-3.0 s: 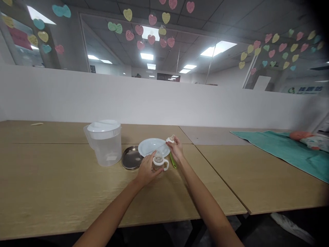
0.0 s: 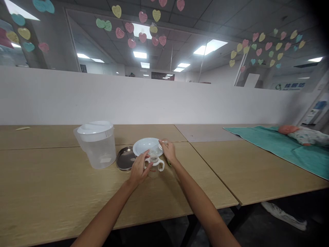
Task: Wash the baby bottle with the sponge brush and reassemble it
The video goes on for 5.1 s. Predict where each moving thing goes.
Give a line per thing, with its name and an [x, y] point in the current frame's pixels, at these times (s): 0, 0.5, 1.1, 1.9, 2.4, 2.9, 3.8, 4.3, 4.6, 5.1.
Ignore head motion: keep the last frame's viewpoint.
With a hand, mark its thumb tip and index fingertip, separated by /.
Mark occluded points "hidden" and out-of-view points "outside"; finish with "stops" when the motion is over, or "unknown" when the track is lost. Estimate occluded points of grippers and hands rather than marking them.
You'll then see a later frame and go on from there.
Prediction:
translucent plastic pitcher with white lid: [98, 145] [98, 145] [98, 145] [98, 145] [98, 145] [98, 145] [98, 145] [98, 145] [98, 144] [106, 140]
white bottle collar ring: [160, 145] [164, 144] [157, 146] [147, 159] [147, 159] [140, 151] [142, 155] [144, 153] stops
clear silicone bottle nipple: hidden hidden [157, 145] [152, 152] [149, 157] [166, 140] hidden hidden hidden hidden
left hand: [151, 163]/[149, 151] [151, 162]/[149, 151] [146, 160]/[145, 151] [150, 163]/[146, 152] [150, 163]/[145, 152] [143, 155]/[138, 145] [141, 154]/[139, 152] [120, 148]/[101, 143] [115, 151]/[81, 154] [116, 151]/[89, 147]
right hand: [160, 141]/[160, 144] [164, 139]/[164, 138] [151, 147]/[155, 143] [147, 151]/[147, 157] [149, 147]/[148, 158] [166, 136]/[163, 138] [158, 146]/[158, 149] [163, 143]/[159, 147] [159, 160]/[157, 152] [155, 166]/[156, 155]

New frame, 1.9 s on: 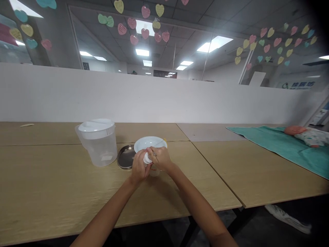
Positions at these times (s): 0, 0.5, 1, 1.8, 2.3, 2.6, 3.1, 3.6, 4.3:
translucent plastic pitcher with white lid: [100, 142] [100, 142] [100, 142] [100, 142] [100, 142] [99, 142] [107, 138] [117, 140] [118, 140]
clear baby bottle with white handles: [155, 168] [155, 168] [155, 168] [155, 168] [155, 168] [155, 168] [153, 163] stops
white bottle collar ring: [148, 158] [148, 158] [141, 150] [142, 153] [145, 152] stops
clear silicone bottle nipple: [154, 151] [150, 156] [168, 139] hidden hidden hidden hidden hidden hidden
left hand: [151, 162]/[147, 151] [151, 162]/[146, 151] [144, 154]/[139, 144] [142, 152]/[140, 151] [121, 146]/[102, 140] [116, 149]/[82, 151] [117, 149]/[90, 145] [123, 151]/[108, 141] [124, 152]/[113, 141]
right hand: [148, 150]/[147, 156] [150, 146]/[149, 157] [168, 135]/[165, 137] [160, 145]/[159, 148] [164, 141]/[160, 146] [160, 160]/[158, 151] [156, 165]/[157, 154] stops

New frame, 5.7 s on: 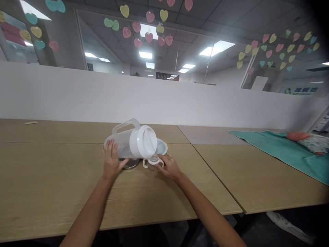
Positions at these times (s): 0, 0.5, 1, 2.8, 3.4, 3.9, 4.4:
translucent plastic pitcher with white lid: [131, 143] [130, 143] [130, 143] [99, 141] stops
left hand: [130, 156]/[117, 143] [130, 156]/[117, 143] [129, 156]/[118, 143] [116, 150]/[86, 151] [116, 149]/[87, 151] [117, 149]/[83, 150] [149, 149]/[151, 148]
right hand: [156, 165]/[156, 157] [156, 165]/[156, 157] [156, 165]/[156, 157] [156, 165]/[156, 157] [156, 165]/[156, 157] [158, 164]/[158, 155] [168, 156]/[170, 155]

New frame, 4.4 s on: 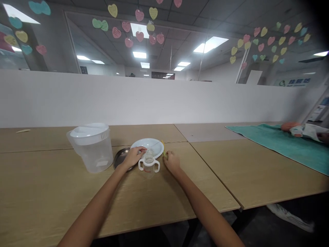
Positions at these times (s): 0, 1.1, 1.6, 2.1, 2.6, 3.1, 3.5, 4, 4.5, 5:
yellow sponge brush with green handle: [164, 152] [166, 151] [166, 139] [155, 146] [152, 145] [149, 148] [150, 148] [151, 150] [151, 151] [150, 153]
clear silicone bottle nipple: hidden [142, 147] [140, 148] [137, 151] [135, 150] [135, 151] [135, 151] [133, 147] stops
left hand: [145, 151]/[147, 150] [147, 142]/[147, 144] [141, 149]/[142, 146] [140, 151]/[140, 149] [137, 150]/[137, 149] [138, 151]/[139, 153] [138, 151]/[140, 150] [135, 149]/[136, 148] stops
right hand: [165, 157]/[167, 155] [167, 158]/[167, 159] [170, 150]/[169, 146] [156, 161]/[157, 157] [161, 154]/[158, 157] [161, 155]/[158, 150] [162, 154]/[159, 151] [164, 156]/[159, 152] [166, 156]/[161, 152] [164, 158]/[159, 156]

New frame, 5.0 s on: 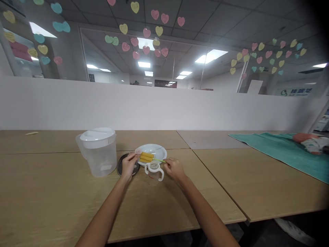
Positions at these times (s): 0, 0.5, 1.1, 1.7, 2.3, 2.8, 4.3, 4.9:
yellow sponge brush with green handle: [153, 158] [156, 156] [158, 153] [165, 151] [157, 155] [156, 156] [149, 158] [152, 154]
clear silicone bottle nipple: [138, 152] [121, 147] [128, 160] hidden hidden [125, 158] stops
clear plastic bottle cap: [152, 157] [152, 157] [152, 157] [152, 157] hidden hidden [137, 156] [140, 153]
left hand: [140, 154]/[139, 152] [124, 149]/[122, 149] [130, 162]/[130, 161] [134, 158]/[135, 157] [137, 157]/[139, 156] [141, 156]/[146, 150] [136, 154]/[138, 153] [141, 158]/[141, 152]
right hand: [167, 163]/[163, 161] [169, 162]/[165, 161] [171, 160]/[169, 162] [176, 160]/[171, 153] [170, 161]/[163, 157] [169, 160]/[162, 156] [168, 162]/[159, 161] [171, 160]/[162, 158]

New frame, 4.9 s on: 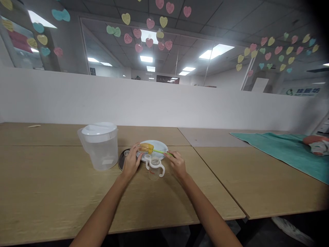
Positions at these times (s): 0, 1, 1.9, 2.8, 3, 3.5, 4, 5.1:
yellow sponge brush with green handle: [153, 150] [161, 144] [160, 146] [164, 144] [163, 144] [162, 145] [157, 149] [154, 151]
clear plastic bottle cap: [141, 149] [130, 151] [132, 157] [129, 154] [129, 154] [129, 154] hidden hidden
left hand: [142, 154]/[142, 147] [131, 152]/[129, 145] [133, 157]/[133, 153] [151, 153]/[154, 152] [151, 152]/[153, 153] [148, 148]/[149, 149] [141, 151]/[142, 150] [139, 152]/[140, 151]
right hand: [172, 157]/[163, 154] [175, 155]/[168, 150] [175, 155]/[168, 151] [177, 154]/[171, 149] [177, 154]/[170, 150] [175, 154]/[169, 150] [173, 157]/[166, 154] [172, 158]/[165, 155]

